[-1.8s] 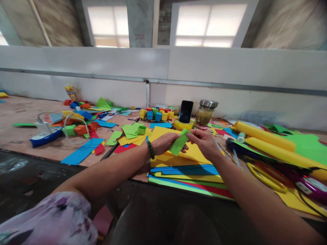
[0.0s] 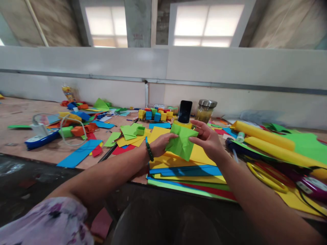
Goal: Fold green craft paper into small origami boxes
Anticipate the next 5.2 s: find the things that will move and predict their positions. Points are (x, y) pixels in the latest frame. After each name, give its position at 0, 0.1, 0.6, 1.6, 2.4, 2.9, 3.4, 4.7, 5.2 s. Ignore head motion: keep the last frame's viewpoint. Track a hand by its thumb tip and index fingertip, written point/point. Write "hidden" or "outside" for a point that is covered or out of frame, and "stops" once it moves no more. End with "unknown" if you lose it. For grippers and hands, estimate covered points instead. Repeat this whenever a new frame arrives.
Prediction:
right hand: (188, 138)/(190, 122) (190, 136)/(192, 121) (193, 132)/(196, 121) (193, 129)/(193, 136) (194, 129)/(195, 137) (195, 128)/(195, 135) (195, 128)/(198, 138) (193, 129)/(192, 139) (187, 136)/(187, 133)

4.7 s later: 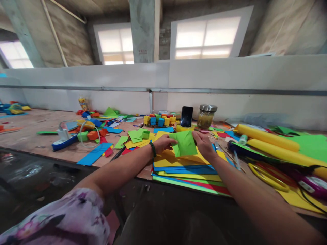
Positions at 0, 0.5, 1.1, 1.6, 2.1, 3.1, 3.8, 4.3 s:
green folded craft paper: (183, 144) (185, 138) (182, 138) (183, 137) (184, 136) (183, 135) (184, 132) (186, 130)
left hand: (179, 142)/(178, 140) (179, 140)/(178, 140) (176, 139)/(177, 135) (178, 137)/(177, 137) (177, 137)/(178, 135) (174, 135)/(175, 125) (179, 138)/(180, 136) (180, 137)/(181, 132)
right hand: (192, 131)/(193, 140) (187, 138)/(188, 135) (188, 136)/(189, 132) (189, 136)/(190, 131) (191, 135)/(193, 131) (192, 140)/(185, 139) (188, 139)/(188, 136) (188, 137)/(187, 134)

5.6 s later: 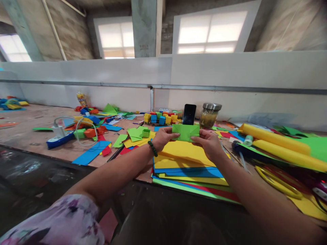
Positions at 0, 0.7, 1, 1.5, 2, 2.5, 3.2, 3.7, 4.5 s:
green folded craft paper: (185, 133) (187, 132) (187, 133) (188, 134) (189, 137) (182, 132) (189, 141) (189, 143) (191, 144)
left hand: (183, 135)/(181, 130) (184, 134)/(181, 131) (184, 135)/(181, 134) (183, 135)/(182, 134) (179, 134)/(182, 132) (186, 127)/(190, 127) (194, 143)/(193, 153) (195, 148)/(192, 155) (188, 143)/(193, 143)
right hand: (190, 137)/(191, 133) (189, 136)/(189, 134) (190, 136)/(190, 134) (191, 137)/(192, 135) (196, 135)/(194, 132) (188, 139)/(184, 135) (189, 141)/(188, 138) (189, 142)/(190, 144) (193, 141)/(192, 139)

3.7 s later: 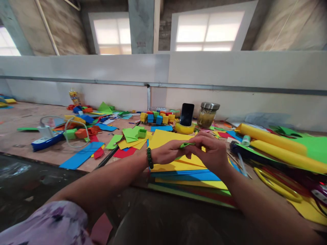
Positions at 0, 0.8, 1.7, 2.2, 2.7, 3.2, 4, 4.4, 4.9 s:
green folded craft paper: (187, 145) (189, 146) (189, 147) (189, 148) (190, 147) (188, 148) (191, 150) stops
left hand: (193, 151)/(190, 158) (186, 145)/(192, 145) (186, 145)/(191, 145) (187, 145)/(190, 147) (188, 146)/(189, 147) (184, 149)/(191, 146) (187, 146)/(192, 146) (189, 147)/(194, 149) (189, 147)/(195, 147)
right hand: (187, 144)/(188, 146) (191, 142)/(190, 140) (191, 144)/(189, 143) (190, 144)/(189, 143) (190, 145)/(187, 141) (189, 146)/(187, 141) (191, 144)/(193, 146) stops

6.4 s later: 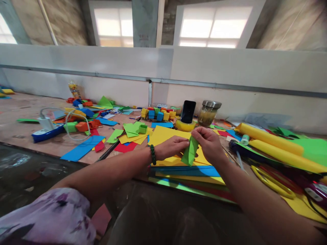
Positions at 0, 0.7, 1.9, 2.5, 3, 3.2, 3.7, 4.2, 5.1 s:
green folded craft paper: (191, 150) (189, 147) (193, 135) (191, 135) (190, 135) (192, 135) (191, 135) (187, 141) (192, 143)
left hand: (197, 143)/(195, 152) (196, 151)/(194, 153) (188, 134)/(189, 138) (186, 133)/(188, 134) (192, 136)/(189, 134) (192, 135)/(189, 134) (195, 136)/(194, 134) (196, 139)/(197, 142) (197, 147)/(194, 148)
right hand: (191, 131)/(193, 137) (191, 129)/(193, 135) (202, 124)/(204, 130) (192, 133)/(192, 132) (194, 132)/(194, 135) (196, 131)/(196, 133) (195, 132)/(195, 133) (198, 131)/(197, 130) (196, 136)/(193, 134)

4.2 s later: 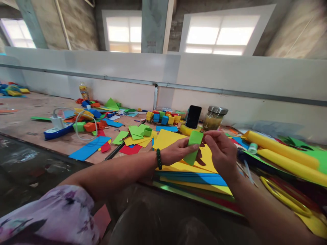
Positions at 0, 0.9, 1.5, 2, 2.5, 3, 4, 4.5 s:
green folded craft paper: (193, 147) (198, 150) (199, 151) (200, 155) (203, 159) (198, 157) (189, 159) (186, 157)
left hand: (203, 146)/(203, 148) (205, 154)/(200, 154) (205, 153)/(200, 158) (202, 148)/(202, 161) (209, 158)/(203, 167) (207, 153)/(200, 166) (202, 148)/(193, 151) (199, 140)/(188, 149)
right hand: (205, 137)/(204, 136) (203, 143)/(200, 140) (203, 142)/(201, 147) (204, 144)/(205, 147) (208, 149)/(209, 152) (206, 144)/(206, 151) (201, 150)/(204, 158) (198, 147)/(202, 154)

